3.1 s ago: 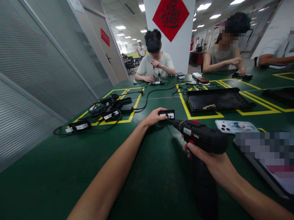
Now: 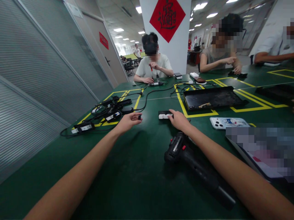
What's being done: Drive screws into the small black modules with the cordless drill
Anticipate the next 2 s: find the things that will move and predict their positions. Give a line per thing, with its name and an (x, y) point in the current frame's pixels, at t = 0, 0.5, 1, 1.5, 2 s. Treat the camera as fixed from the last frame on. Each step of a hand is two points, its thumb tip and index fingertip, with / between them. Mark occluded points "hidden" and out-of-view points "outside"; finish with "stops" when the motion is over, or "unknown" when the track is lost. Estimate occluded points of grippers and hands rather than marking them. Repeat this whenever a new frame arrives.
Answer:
small black plastic clip: (140, 117) (99, 143) (96, 145) stops
left hand: (142, 122)/(142, 115) (98, 145)/(101, 138) (94, 146)/(100, 139) (153, 125)/(154, 114) (163, 120)/(162, 114)

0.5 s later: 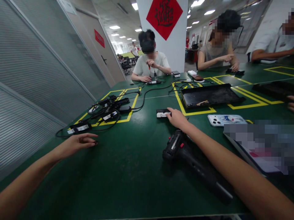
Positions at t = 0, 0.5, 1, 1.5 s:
left hand: (95, 145)/(98, 137) (91, 146)/(97, 139) (151, 123)/(152, 112) (161, 118)/(160, 112)

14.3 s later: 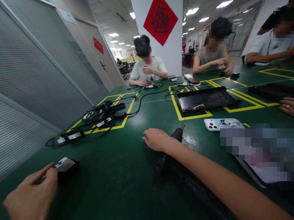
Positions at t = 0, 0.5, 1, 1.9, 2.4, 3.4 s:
black and red cordless drill: (180, 170) (180, 170) (180, 170) (180, 170) (180, 170) (200, 129)
small black module with white label: hidden hidden (103, 147) (155, 126) (157, 126) (157, 124)
right hand: (144, 141)/(145, 137) (144, 142)/(144, 136) (145, 137)/(146, 132) (158, 127)/(160, 123) (161, 126)/(163, 121) (186, 134)/(184, 120)

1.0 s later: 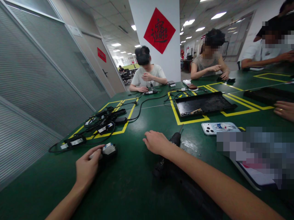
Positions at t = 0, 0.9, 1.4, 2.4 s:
black and red cordless drill: (177, 175) (177, 175) (177, 175) (192, 134)
small black module with white label: (105, 153) (155, 131) stops
left hand: (100, 150)/(103, 147) (156, 134)/(160, 129) (157, 135)/(160, 125) (158, 133)/(158, 124)
right hand: (144, 141)/(145, 137) (157, 132)/(160, 128) (160, 131)/(162, 126) (182, 138)/(180, 125)

